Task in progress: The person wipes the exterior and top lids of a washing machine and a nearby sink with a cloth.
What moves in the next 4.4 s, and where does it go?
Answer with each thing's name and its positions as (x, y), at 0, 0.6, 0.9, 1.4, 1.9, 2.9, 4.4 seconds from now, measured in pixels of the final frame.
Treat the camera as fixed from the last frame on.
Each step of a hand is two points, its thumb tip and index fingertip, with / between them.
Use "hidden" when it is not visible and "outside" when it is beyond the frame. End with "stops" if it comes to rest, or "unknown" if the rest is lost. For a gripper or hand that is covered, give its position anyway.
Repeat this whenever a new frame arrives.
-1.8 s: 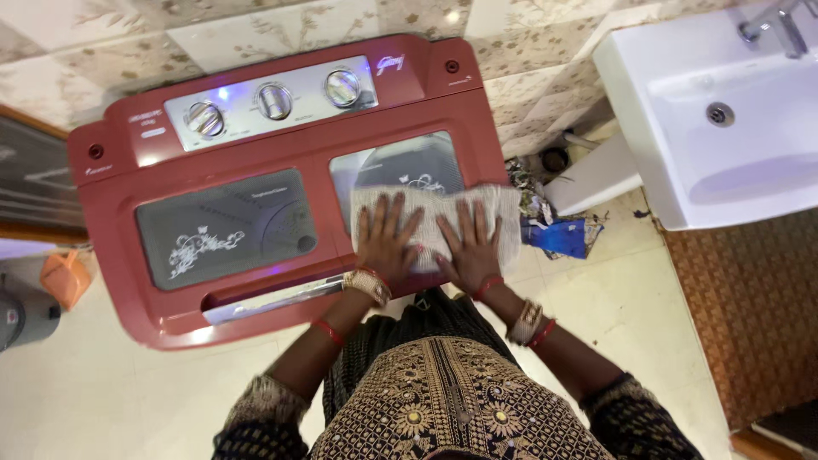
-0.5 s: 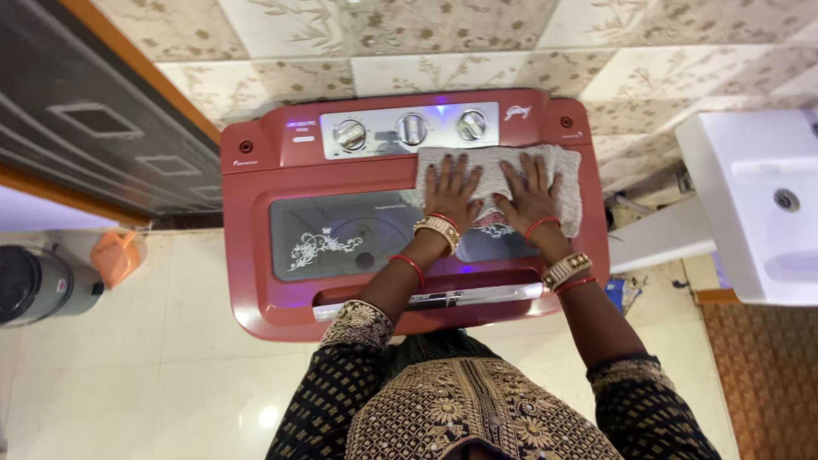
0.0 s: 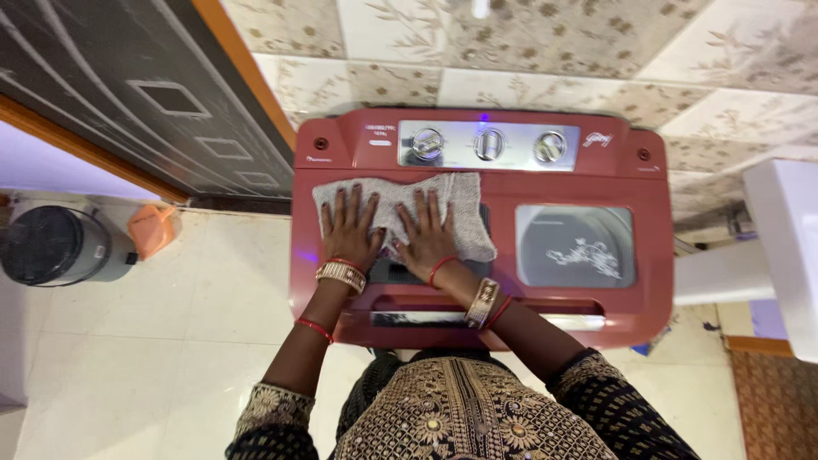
grey woven cleaning cloth: (404, 215) (388, 145) (375, 136) (343, 224) (366, 279) (414, 301) (606, 270)
left hand: (383, 227)/(376, 189) (346, 151)/(345, 109) (344, 153)/(327, 115) (313, 274)/(292, 249) (351, 327)/(317, 303) (398, 329)/(387, 300) (592, 292)/(606, 256)
right hand: (396, 239)/(402, 200) (355, 165)/(357, 123) (354, 169)/(348, 125) (321, 274)/(297, 242) (364, 334)/(333, 305) (424, 346)/(410, 312) (611, 284)/(629, 255)

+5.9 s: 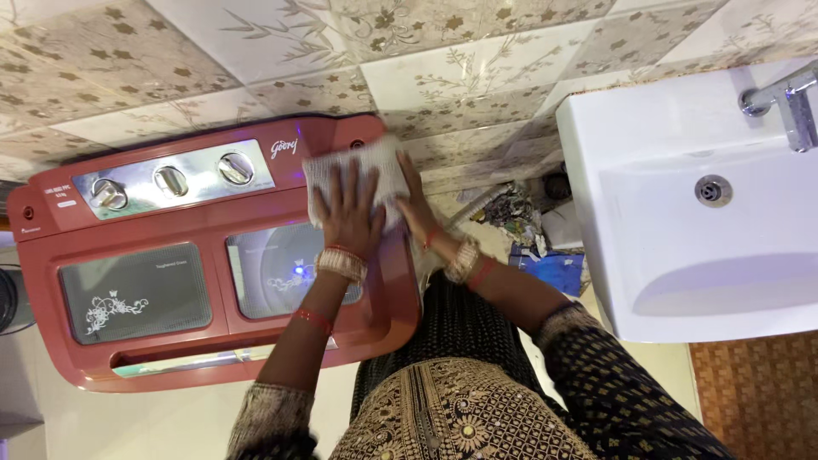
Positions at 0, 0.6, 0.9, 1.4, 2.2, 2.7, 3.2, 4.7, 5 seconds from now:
grey woven cleaning cloth: (358, 183) (355, 167) (364, 204) (386, 219) (378, 191) (388, 153) (397, 246) (380, 192) (279, 214)
left hand: (383, 210)/(374, 171) (385, 191)/(372, 153) (392, 226)/(382, 189) (415, 246)/(412, 206) (402, 215)/(398, 175) (410, 176)/(405, 134) (381, 273)/(367, 238) (357, 212)/(348, 171) (260, 234)/(243, 197)
right hand: (392, 198)/(402, 160) (392, 178)/(398, 140) (399, 210)/(407, 172) (424, 232)/(431, 198) (415, 201)/(425, 163) (422, 164)/(433, 124) (387, 268)/(384, 228) (366, 211)/(371, 166) (270, 238)/(267, 193)

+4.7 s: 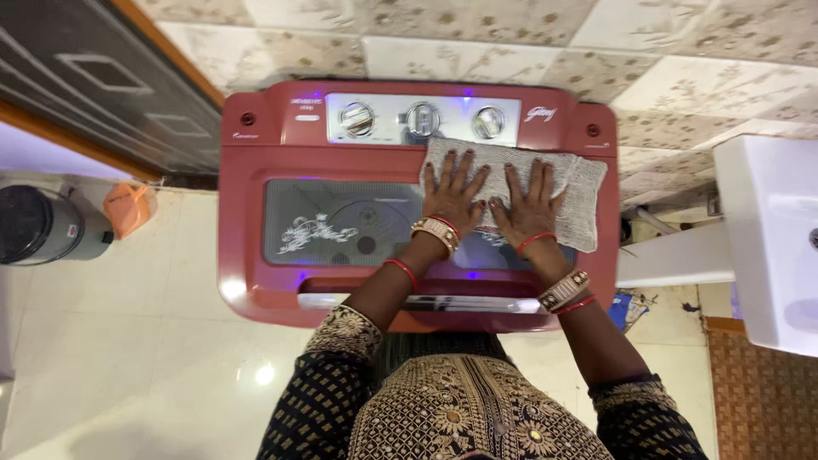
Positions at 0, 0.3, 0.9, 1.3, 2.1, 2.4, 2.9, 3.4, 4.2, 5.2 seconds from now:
grey woven cleaning cloth: (511, 192) (407, 187) (347, 134) (349, 145) (345, 232) (334, 140) (333, 226) (304, 204) (301, 195) (419, 243)
left hand: (482, 204)/(486, 166) (380, 202)/(377, 163) (312, 141)/(301, 102) (315, 167)/(295, 131) (319, 266)/(293, 228) (309, 171)/(289, 145) (311, 270)/(289, 246) (288, 255)/(257, 241) (302, 252)/(277, 249) (430, 288)/(388, 297)
right hand: (491, 205)/(509, 167) (389, 208)/(400, 166) (317, 153)/(318, 113) (318, 173)/(316, 133) (329, 269)/(305, 231) (307, 182)/(282, 143) (318, 275)/(287, 248) (300, 256)/(265, 234) (302, 245)/(271, 231) (435, 280)/(397, 277)

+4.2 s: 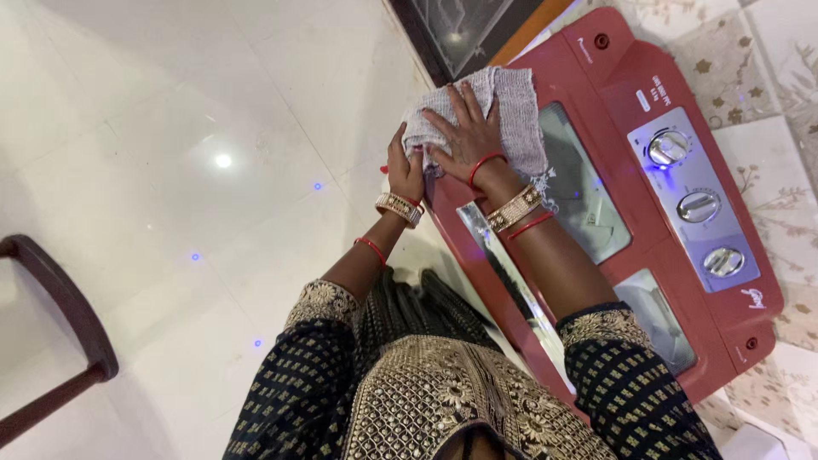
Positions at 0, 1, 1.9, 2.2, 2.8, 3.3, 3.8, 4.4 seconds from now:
grey woven cleaning cloth: (476, 125) (505, 263) (494, 215) (515, 284) (530, 317) (454, 212) (472, 252) (564, 396)
left hand: (418, 158)/(402, 132) (466, 293)/(436, 265) (460, 250)/(429, 231) (487, 321)/(455, 303) (493, 338)/(460, 318) (422, 237)/(393, 218) (432, 287)/(406, 267) (523, 418)/(492, 400)
right hand: (432, 159)/(427, 121) (484, 297)/(466, 265) (472, 255)/(455, 226) (502, 327)/(483, 302) (511, 352)/(495, 326) (434, 244)/(420, 214) (450, 297)/(436, 269) (547, 432)/(532, 416)

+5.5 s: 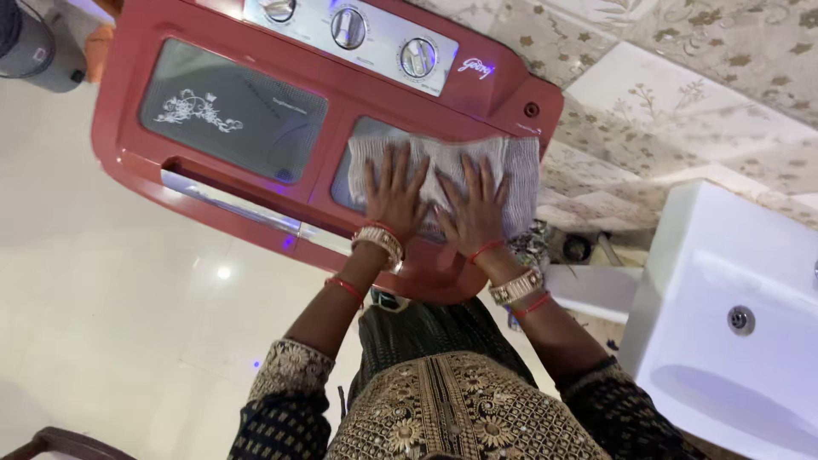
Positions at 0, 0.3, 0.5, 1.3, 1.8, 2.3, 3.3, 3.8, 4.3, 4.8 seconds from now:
grey woven cleaning cloth: (444, 181) (457, 216) (477, 179) (496, 110) (500, 126) (461, 248) (452, 133) (377, 109) (287, 62) (467, 168)
left hand: (430, 208)/(424, 160) (453, 239)/(456, 188) (468, 208)/(481, 161) (510, 159)/(524, 120) (502, 173)/(532, 143) (443, 293)/(481, 284) (427, 147)/(440, 108) (350, 119)/(357, 79) (275, 83)/(268, 37) (443, 187)/(462, 147)
right hand: (438, 209)/(442, 173) (462, 249)/(467, 215) (486, 213)/(499, 179) (508, 150)/(535, 117) (509, 176)/(543, 143) (438, 291)/(480, 286) (431, 152)/(447, 114) (357, 130)/(367, 85) (281, 101)/(281, 54) (437, 202)/(470, 165)

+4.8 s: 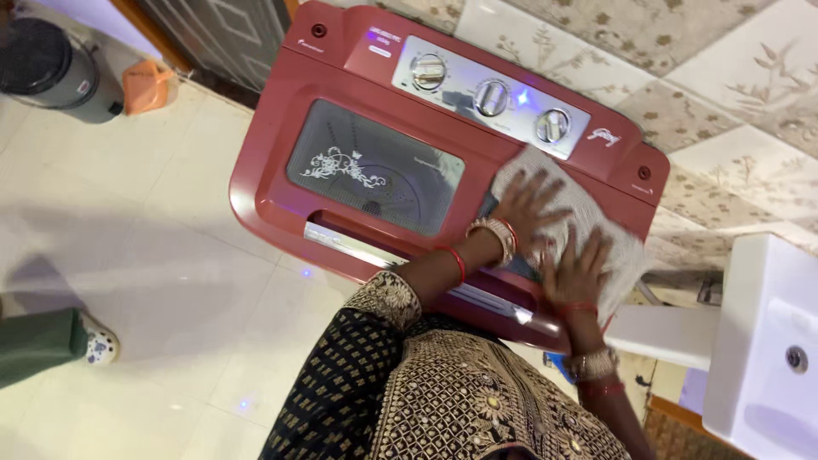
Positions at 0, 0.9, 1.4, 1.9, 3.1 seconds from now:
grey woven cleaning cloth: (570, 227) (419, 199) (533, 282) (612, 364) (680, 313)
left hand: (548, 244)/(565, 208) (408, 235)/(401, 181) (491, 298)/(520, 270) (573, 342)/(579, 335) (655, 321)/(667, 313)
right hand: (539, 255)/(570, 224) (432, 251)/(418, 204) (541, 330)/(550, 297) (640, 394)/(657, 379) (647, 320)/(667, 316)

